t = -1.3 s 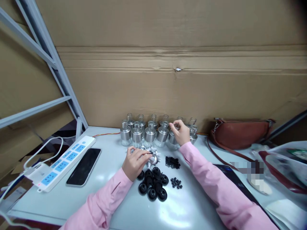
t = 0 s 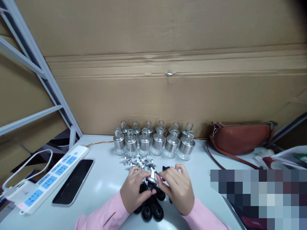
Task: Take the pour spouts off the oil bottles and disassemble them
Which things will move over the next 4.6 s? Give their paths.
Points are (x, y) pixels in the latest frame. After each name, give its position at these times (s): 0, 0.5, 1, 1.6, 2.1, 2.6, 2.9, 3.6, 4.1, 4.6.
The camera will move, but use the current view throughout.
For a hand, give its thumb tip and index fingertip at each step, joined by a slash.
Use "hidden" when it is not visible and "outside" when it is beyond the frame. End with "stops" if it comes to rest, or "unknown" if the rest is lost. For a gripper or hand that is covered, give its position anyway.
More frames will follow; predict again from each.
silver pour spout: (152, 178) (149, 183) (151, 196) (135, 174) (139, 178) (140, 182) (142, 185) (148, 191) (149, 189) (152, 183)
thin black tube: hidden hidden hidden (174, 162) (182, 168) (178, 175) (178, 174) (178, 174) (178, 174) hidden
left hand: (154, 189)/(152, 176) (149, 190)/(153, 178) (159, 205)/(153, 200) (140, 180)/(141, 176) (143, 185)/(143, 177) (142, 185)/(144, 176) (143, 187)/(145, 181) (149, 192)/(151, 190) (151, 192)/(152, 186) (151, 186)/(154, 180)
right hand: (160, 173)/(160, 178) (152, 190)/(151, 174) (156, 196)/(149, 187) (176, 155)/(173, 161) (184, 164)/(183, 166) (180, 171)/(184, 180) (177, 163)/(179, 169) (156, 186)/(152, 188) (159, 185)/(155, 188) (160, 181)/(159, 188)

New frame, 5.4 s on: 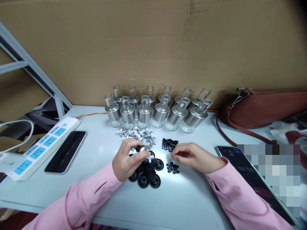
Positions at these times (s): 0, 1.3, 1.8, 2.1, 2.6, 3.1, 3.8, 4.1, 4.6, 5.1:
silver pour spout: (145, 153) (149, 156) (150, 158) stops
left hand: (141, 154)/(149, 153) (146, 157)/(151, 155) (148, 160)/(153, 157) stops
right hand: (173, 157)/(172, 162) (172, 161)/(174, 165) (169, 175)/(167, 164) (169, 171)/(164, 165) (176, 178)/(168, 164) (179, 181)/(173, 164) (184, 176)/(184, 171) (188, 175)/(188, 176) (184, 166)/(177, 165) (181, 174)/(174, 164)

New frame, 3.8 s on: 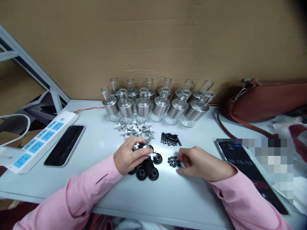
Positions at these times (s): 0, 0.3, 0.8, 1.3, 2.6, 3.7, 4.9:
black rubber stopper: hidden hidden hidden hidden hidden (153, 147) (154, 157)
left hand: (146, 154)/(151, 151) (146, 154)/(151, 151) (146, 153)/(151, 150) (146, 154)/(151, 151) (146, 154)/(151, 151) (146, 154)/(148, 152) (155, 165)/(151, 147)
right hand: (181, 169)/(182, 164) (186, 167)/(186, 169) (183, 159)/(175, 158) (179, 167)/(172, 158) (170, 167)/(167, 163) (147, 152)/(145, 146) (149, 158)/(159, 162)

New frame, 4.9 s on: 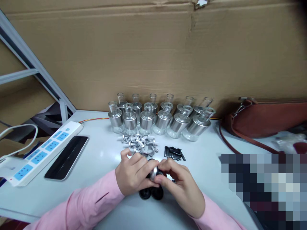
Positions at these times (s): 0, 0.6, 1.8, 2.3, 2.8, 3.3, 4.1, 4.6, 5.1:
silver pour spout: (153, 173) (152, 172) (151, 172) (144, 166) (134, 140) (135, 143) hidden hidden hidden
black rubber stopper: (159, 172) (158, 172) (156, 173) (155, 169) (168, 153) (152, 167) stops
left hand: (161, 183)/(156, 162) (159, 184)/(156, 163) (156, 182)/(155, 162) (147, 168)/(145, 157) (135, 142)/(137, 135) (137, 146)/(138, 138) (137, 145)/(139, 138) (126, 134)/(116, 118) (126, 126)/(106, 106)
right hand: (154, 174)/(164, 179) (158, 178)/(156, 181) (155, 174)/(158, 183) (165, 171)/(161, 167) (170, 158)/(171, 154) (157, 170)/(150, 165) (156, 171)/(148, 157) (192, 138)/(231, 115) (176, 117)/(193, 95)

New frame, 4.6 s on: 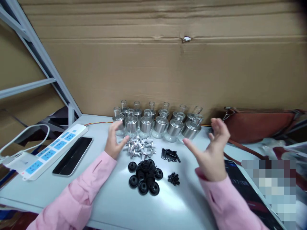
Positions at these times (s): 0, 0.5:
left hand: (129, 136)/(120, 122) (128, 129)/(111, 111)
right hand: (183, 139)/(212, 121) (172, 123)/(186, 104)

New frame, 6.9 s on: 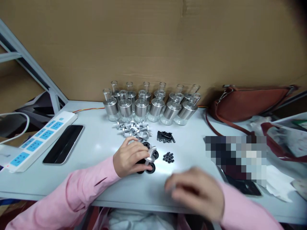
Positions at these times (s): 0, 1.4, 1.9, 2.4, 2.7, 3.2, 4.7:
silver pour spout: (150, 155) (150, 152) (151, 153) (151, 153) (151, 153) (152, 155) (163, 152)
thin black tube: hidden (163, 140) (158, 145) (157, 146) (158, 146) (160, 149) (172, 146)
left hand: (153, 169)/(150, 157) (154, 165)/(149, 153) (154, 165)/(149, 153) (154, 164)/(150, 153) (153, 164)/(149, 153) (154, 166)/(150, 153) (140, 153)/(145, 142)
right hand: (170, 174)/(166, 175) (162, 141)/(163, 140) (159, 148)/(161, 148) (159, 149)/(159, 149) (161, 144)/(155, 141) (160, 148)/(148, 147) (173, 145)/(164, 147)

